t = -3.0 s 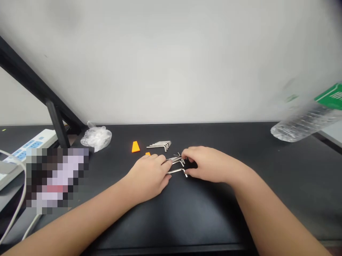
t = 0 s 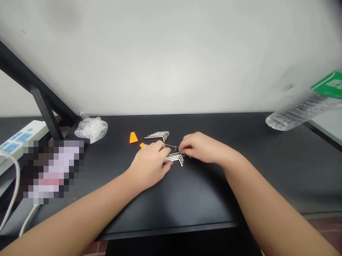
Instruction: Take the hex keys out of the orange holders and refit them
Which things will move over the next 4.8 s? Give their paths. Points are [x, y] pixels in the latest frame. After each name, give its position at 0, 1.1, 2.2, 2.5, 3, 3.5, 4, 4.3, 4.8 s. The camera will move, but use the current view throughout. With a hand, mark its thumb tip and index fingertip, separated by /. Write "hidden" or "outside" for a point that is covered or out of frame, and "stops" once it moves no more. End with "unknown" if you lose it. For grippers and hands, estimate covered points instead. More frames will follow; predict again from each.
set of silver hex keys: [175, 156] [175, 157] [176, 157] [176, 157] [175, 157] [173, 157] [173, 149] [181, 138] [178, 139]
left hand: [170, 162]/[168, 157] [170, 162]/[168, 162] [171, 160]/[168, 159] [171, 160]/[169, 159] [171, 160]/[166, 162] [169, 160]/[165, 160] [157, 152]/[152, 157] [149, 152]/[138, 149] [147, 154]/[140, 150]
right hand: [187, 152]/[183, 157] [182, 147]/[180, 153] [190, 149]/[189, 153] [192, 152]/[190, 155] [184, 152]/[180, 160] [177, 159]/[177, 160] [183, 150]/[182, 151] [191, 139]/[188, 139] [189, 144]/[187, 147]

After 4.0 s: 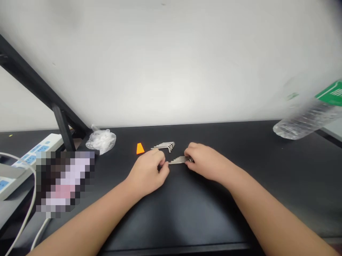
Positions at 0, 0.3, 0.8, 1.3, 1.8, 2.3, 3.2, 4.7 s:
set of silver hex keys: [181, 160] [188, 149] [185, 150] [192, 148] stops
orange plastic hex key holder: [150, 160] [150, 162] [151, 160] [154, 162] [160, 162] [165, 166] [166, 161] [165, 164]
left hand: [165, 163]/[160, 168] [157, 163]/[147, 160] [156, 165]/[148, 161] [156, 166]/[154, 157] [158, 168]/[165, 154] [163, 170]/[167, 162] [167, 168]/[165, 166] [166, 171]/[160, 169]
right hand: [190, 161]/[190, 162] [198, 150]/[195, 149] [196, 155]/[194, 158] [186, 166]/[182, 168] [184, 163]/[180, 167] [177, 170]/[176, 169] [172, 171]/[172, 167] [177, 165]/[172, 169]

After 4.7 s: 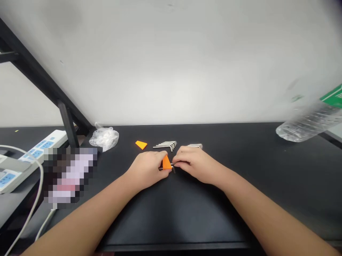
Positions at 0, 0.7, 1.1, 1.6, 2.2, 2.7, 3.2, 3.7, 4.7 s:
set of silver hex keys: [196, 146] [196, 146] [189, 148] [181, 155] [174, 165] [175, 164] [176, 167] stops
left hand: [167, 169]/[161, 168] [167, 171]/[160, 169] [168, 171]/[162, 166] [168, 171]/[163, 167] [169, 170]/[170, 161] [170, 170]/[171, 161] [171, 172]/[170, 166] [170, 171]/[169, 164] [170, 171]/[167, 168]
right hand: [178, 164]/[173, 168] [183, 159]/[180, 163] [197, 151]/[195, 153] [190, 157]/[190, 161] [187, 165]/[185, 171] [186, 165]/[186, 171] [185, 165]/[186, 171] [186, 162]/[187, 169] [181, 161]/[175, 165]

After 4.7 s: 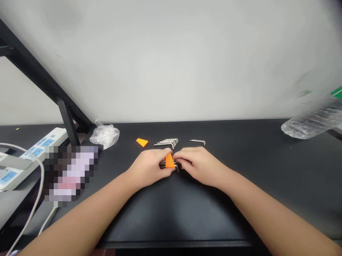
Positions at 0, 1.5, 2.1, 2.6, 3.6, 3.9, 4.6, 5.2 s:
left hand: [171, 168]/[169, 165] [170, 166]/[173, 154] [170, 167]/[174, 155] [173, 168]/[176, 157] [174, 170]/[177, 157] [174, 169]/[175, 159] [174, 169]/[177, 155] [173, 169]/[180, 157]
right hand: [183, 158]/[176, 162] [200, 141]/[196, 140] [191, 154]/[192, 158] [187, 159]/[187, 163] [189, 155]/[183, 161] [188, 156]/[180, 160] [184, 156]/[178, 159] [195, 155]/[196, 159]

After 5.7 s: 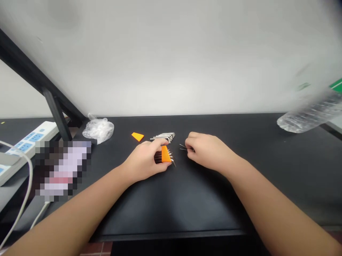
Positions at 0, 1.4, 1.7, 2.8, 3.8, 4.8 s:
right hand: [194, 149]/[194, 154] [187, 153]/[180, 158] [186, 153]/[177, 158] [188, 153]/[178, 159] [193, 150]/[190, 149] [187, 159]/[186, 161]

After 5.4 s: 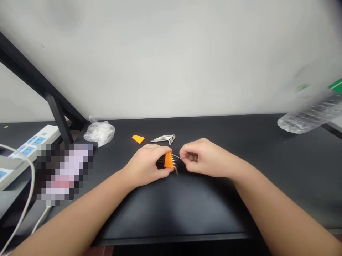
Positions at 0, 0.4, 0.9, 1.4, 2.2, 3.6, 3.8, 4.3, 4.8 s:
set of silver hex keys: [173, 161] [174, 165] [175, 169] [175, 164] [175, 164] [200, 128] [200, 128] [199, 128] hidden
orange plastic hex key holder: [168, 161] [169, 164] [171, 168] [170, 164] [170, 162] [201, 131] [200, 130] [199, 131] hidden
left hand: [169, 168]/[172, 152] [170, 173]/[174, 156] [173, 178]/[176, 163] [174, 174]/[176, 159] [175, 172]/[175, 154] [122, 137]/[126, 129] [119, 138]/[121, 130] [129, 138]/[128, 131] [140, 142]/[143, 135]
right hand: [192, 163]/[189, 166] [194, 166]/[192, 168] [184, 157]/[181, 160] [179, 157]/[169, 160] [172, 152]/[175, 153] [205, 134]/[200, 131] [203, 135]/[199, 129] [198, 135]/[196, 127] [191, 139]/[188, 131]

